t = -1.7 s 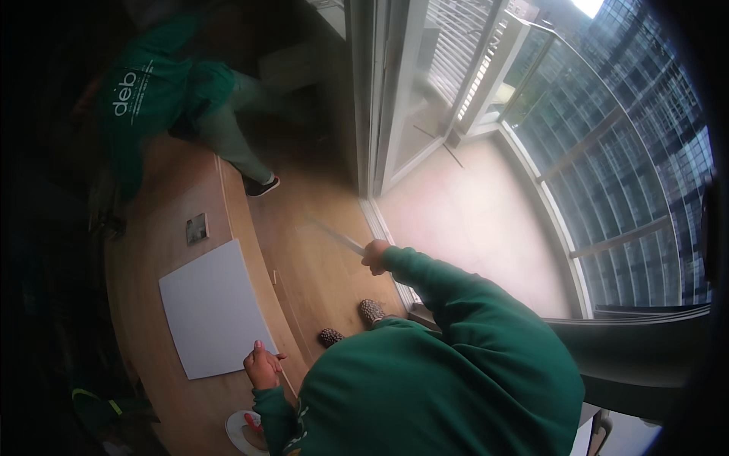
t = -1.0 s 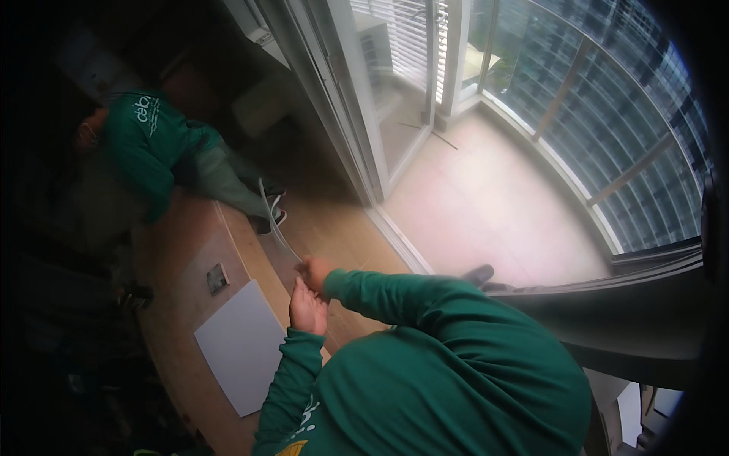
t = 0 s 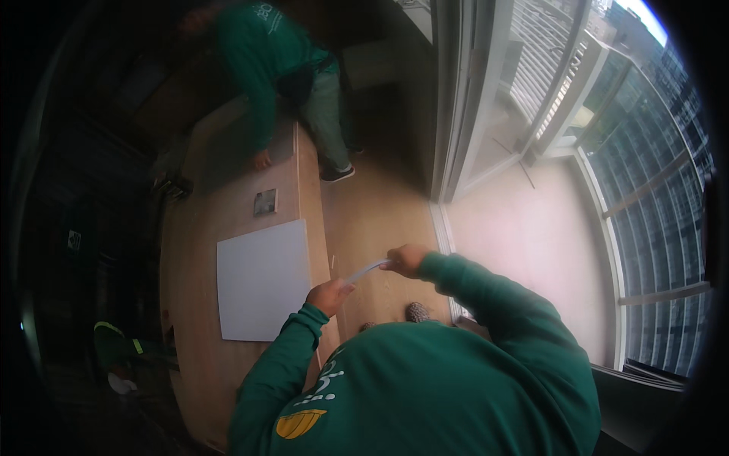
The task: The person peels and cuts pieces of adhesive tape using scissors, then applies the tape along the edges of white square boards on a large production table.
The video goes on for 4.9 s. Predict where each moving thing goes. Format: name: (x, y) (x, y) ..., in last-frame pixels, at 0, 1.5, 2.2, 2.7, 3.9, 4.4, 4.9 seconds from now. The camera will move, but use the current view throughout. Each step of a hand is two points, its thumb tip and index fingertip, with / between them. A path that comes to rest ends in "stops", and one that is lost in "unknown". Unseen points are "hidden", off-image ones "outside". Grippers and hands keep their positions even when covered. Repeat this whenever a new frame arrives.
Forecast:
white edging tape strip: (362, 272) (295, 227) (282, 246) (237, 289) (270, 293) stops
white edging tape strip: (362, 272) (300, 231) (279, 280) (241, 356) (232, 307) (248, 259) (283, 253)
left hand: (347, 286)/(338, 291) (315, 232)/(326, 234) (304, 281)/(308, 274) (260, 347)/(262, 343) (248, 311)/(252, 308) (270, 265)/(272, 255) (312, 267)/(320, 259)
right hand: (382, 267)/(394, 265) (360, 259)/(367, 258) (338, 269)/(338, 274) (293, 292)/(288, 292) (306, 315)/(307, 313) (308, 280)/(316, 288) (333, 281)/(339, 289)

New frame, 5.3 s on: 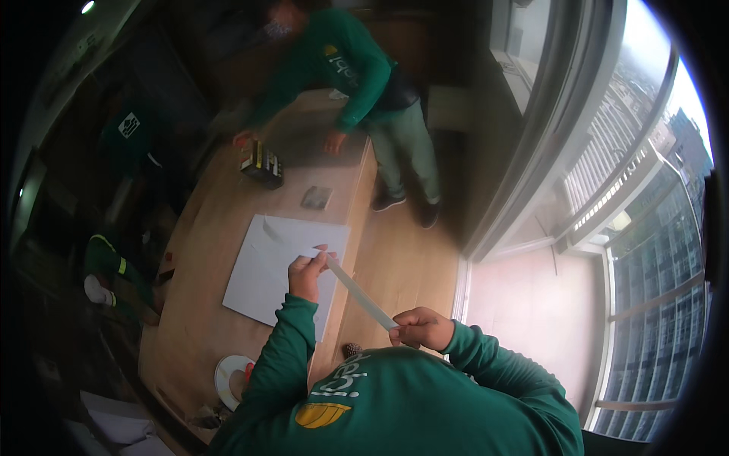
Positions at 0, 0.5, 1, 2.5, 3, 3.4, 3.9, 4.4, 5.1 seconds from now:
white edging tape strip: (333, 266) (319, 249) (335, 258) (350, 248) (309, 264) (378, 314) (378, 240) (304, 253) (325, 285)
left hand: (323, 253)/(327, 247) (276, 211)/(279, 203) (255, 206)/(254, 201) (355, 249)/(359, 244) (255, 232)/(259, 228) (197, 257)/(198, 256) (314, 278)/(340, 295) (340, 266)/(345, 260) (256, 254)/(262, 249)
right hand: (398, 333)/(398, 343) (432, 331)/(436, 338) (445, 324)/(449, 329) (379, 286)/(385, 302) (394, 308)/(406, 327) (426, 320)/(443, 338) (367, 285)/(371, 302) (382, 311)/(389, 328) (439, 319)/(443, 334)

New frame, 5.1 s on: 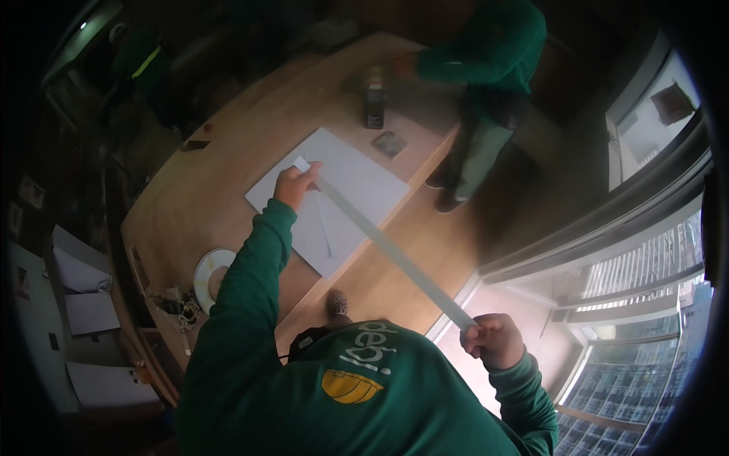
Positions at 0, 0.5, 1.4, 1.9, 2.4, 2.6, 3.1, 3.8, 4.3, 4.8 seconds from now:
white edging tape strip: (379, 239) (390, 298) (450, 258) (460, 270) (408, 205) (392, 203) (348, 182) (316, 188) (306, 204) (304, 212)
left hand: (315, 169)/(322, 166) (271, 181)/(277, 180) (412, 273)/(422, 246) (423, 284)/(425, 276) (426, 253)/(430, 254) (410, 231)/(416, 232) (380, 222)/(383, 215) (316, 186)/(322, 185) (262, 174)/(266, 173) (238, 183)/(247, 182)
right hand: (472, 332)/(467, 346) (490, 358)/(482, 358) (502, 272)/(507, 268) (514, 267)/(522, 263) (451, 278)/(452, 263) (429, 290)/(425, 291) (419, 280)/(414, 288) (369, 245)/(367, 256) (383, 253)/(378, 262) (378, 245)/(381, 256)

